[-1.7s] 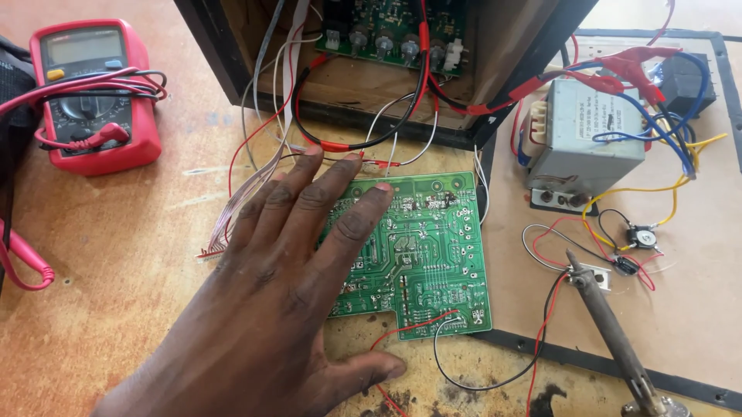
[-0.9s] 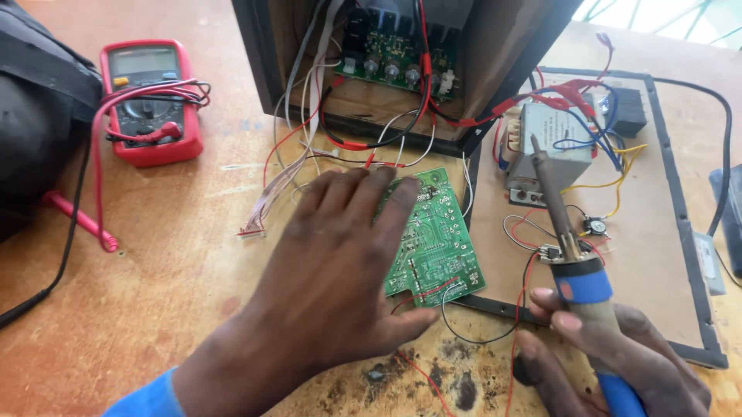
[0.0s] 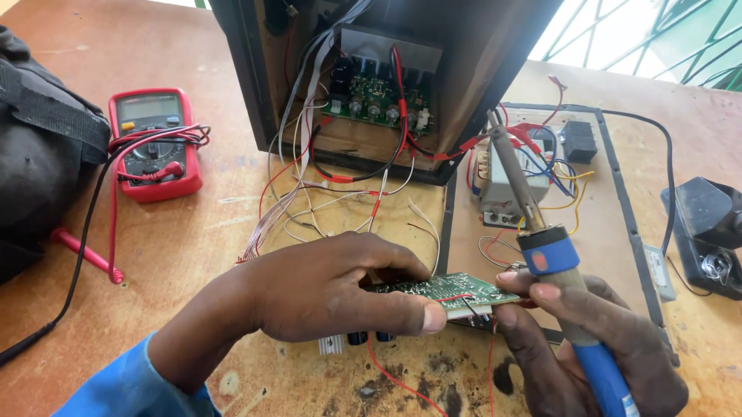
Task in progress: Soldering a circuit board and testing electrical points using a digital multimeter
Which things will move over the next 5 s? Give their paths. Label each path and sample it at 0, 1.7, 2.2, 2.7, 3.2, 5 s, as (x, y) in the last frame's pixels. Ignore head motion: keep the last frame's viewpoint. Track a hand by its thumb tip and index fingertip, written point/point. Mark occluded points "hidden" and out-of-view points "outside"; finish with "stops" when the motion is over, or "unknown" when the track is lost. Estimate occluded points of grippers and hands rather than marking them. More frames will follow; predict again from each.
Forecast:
green circuit board: (443, 295) (393, 254) (396, 278) (411, 299) (426, 309) (413, 306)
blue and grey soldering iron: (552, 261) (625, 338) outside outside outside outside
left hand: (440, 314)/(433, 299) (386, 330)/(410, 207) (369, 335)/(427, 238) (393, 371)/(442, 252) (395, 374)/(458, 263) (338, 236)/(358, 184)
right hand: (508, 305)/(545, 283) (629, 390)/(628, 329) outside outside (632, 142)/(619, 140) unknown

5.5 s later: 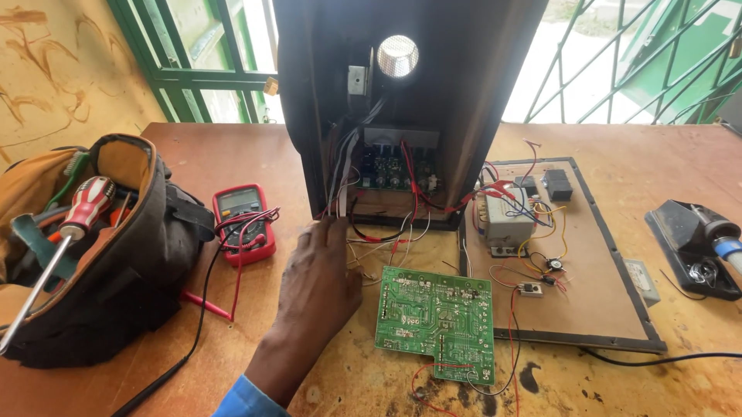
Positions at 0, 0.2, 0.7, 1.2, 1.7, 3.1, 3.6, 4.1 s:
left hand: (357, 275)/(348, 223) (351, 275)/(324, 219) outside outside outside outside outside (408, 374)/(415, 246)

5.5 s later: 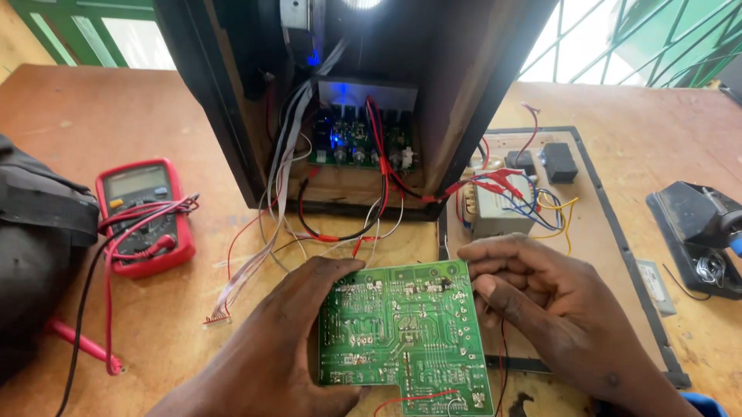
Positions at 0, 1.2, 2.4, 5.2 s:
red digital multimeter: (145, 217) (145, 217) (143, 211) (119, 229)
red and black multimeter test leads: (128, 226) (128, 226) (94, 241) outside
left hand: (360, 389)/(364, 265) (373, 382)/(365, 261) (176, 294)/(162, 260) outside
right hand: (484, 287)/(461, 257) (474, 287)/(458, 249) (61, 191)/(113, 159) (20, 240)/(132, 163)

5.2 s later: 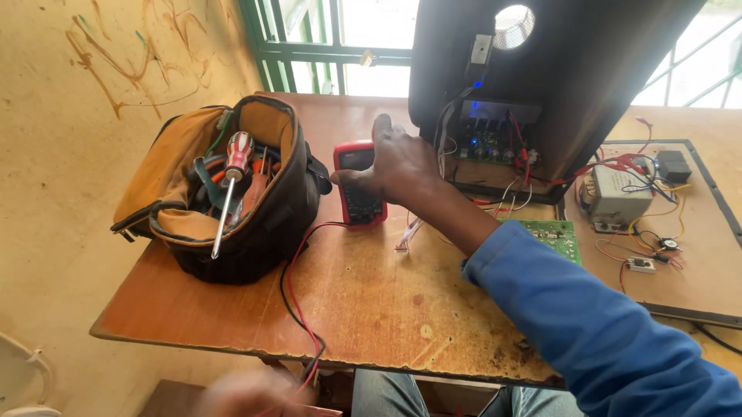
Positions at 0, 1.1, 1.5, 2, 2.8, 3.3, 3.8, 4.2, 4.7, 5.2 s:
red and black multimeter test leads: (304, 324) (402, 273) (399, 260) (432, 258) (493, 347) (435, 281) (391, 264) (373, 256) (384, 252) (383, 254)
left hand: outside (400, 103)/(386, 75) (337, 161)/(324, 89) (429, 190)/(429, 122) (372, 201)/(330, 160) (374, 217)/(344, 199) (369, 202)/(345, 212) (362, 214)/(344, 202) (366, 197)/(351, 207) (364, 200)/(353, 200)
right hand: (329, 179)/(377, 144) (404, 307)/(381, 303) (447, 274)/(481, 233) (429, 272)/(421, 259) (523, 389)/(492, 332) (428, 263)/(471, 260) (392, 210)/(415, 222) (365, 208)/(366, 206) (370, 200)/(374, 217) (369, 198)/(375, 218)

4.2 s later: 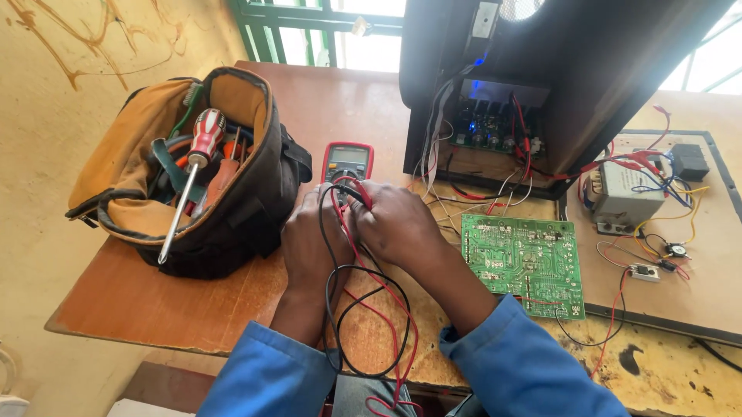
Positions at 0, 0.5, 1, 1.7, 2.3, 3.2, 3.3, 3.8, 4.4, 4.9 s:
red digital multimeter: (347, 176) (347, 176) (347, 175) (350, 175) (354, 154) (358, 151) (354, 150) (357, 152) (348, 159) (348, 171)
red and black multimeter test leads: (362, 255) (375, 251) (373, 253) (375, 252) (385, 248) (371, 241) (373, 238) (395, 239) (388, 238) (383, 240)
left hand: (352, 206)/(333, 191) (356, 188)/(340, 198) (354, 192)/(342, 191) (365, 196)/(311, 154) (389, 182)/(328, 136) (369, 184)/(333, 150) (371, 180)/(336, 147) (379, 178)/(328, 141) (357, 170)/(343, 175) (357, 184)/(343, 166)
right hand: (354, 202)/(356, 199) (360, 193)/(365, 212) (359, 192)/(365, 214) (372, 176)/(376, 196) (394, 150)/(387, 155) (357, 180)/(358, 158) (351, 176)/(372, 139) (380, 150)/(371, 144) (367, 165)/(361, 157) (377, 165)/(374, 154)

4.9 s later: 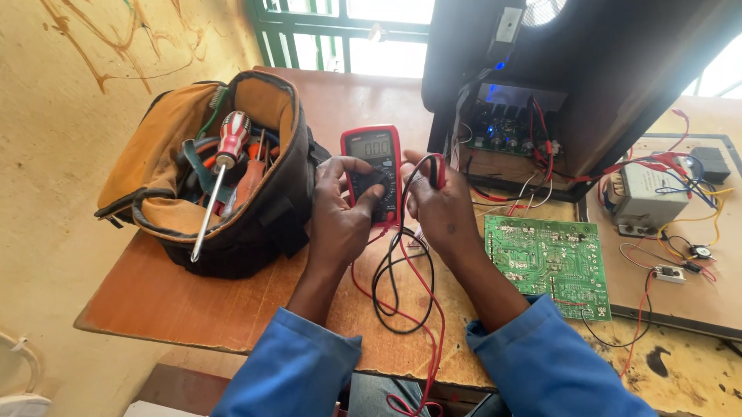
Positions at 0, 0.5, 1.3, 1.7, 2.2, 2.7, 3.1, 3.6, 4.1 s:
red digital multimeter: (372, 175) (374, 174) (372, 161) (385, 162) (380, 187) (385, 204) (392, 182) (394, 192) (355, 194)
red and black multimeter test leads: (408, 243) (420, 331) (397, 277) (391, 277) (433, 314) (467, 310) (424, 267) (398, 274) (405, 252)
left hand: (382, 188)/(370, 169) (377, 185)/(366, 168) (371, 164)/(349, 151) (380, 166)/(359, 151) (375, 205)/(373, 180) (371, 213)/(370, 186) (365, 207)/(367, 167) (354, 193)/(381, 180) (384, 220)/(338, 161)
right hand: (404, 168)/(399, 157) (474, 254)/(433, 321) (367, 248)/(372, 219) (361, 259)/(359, 234) (399, 307)/(397, 340) (467, 307)/(482, 322) (417, 239)/(409, 224) (380, 250)/(401, 203) (415, 219)/(425, 208)

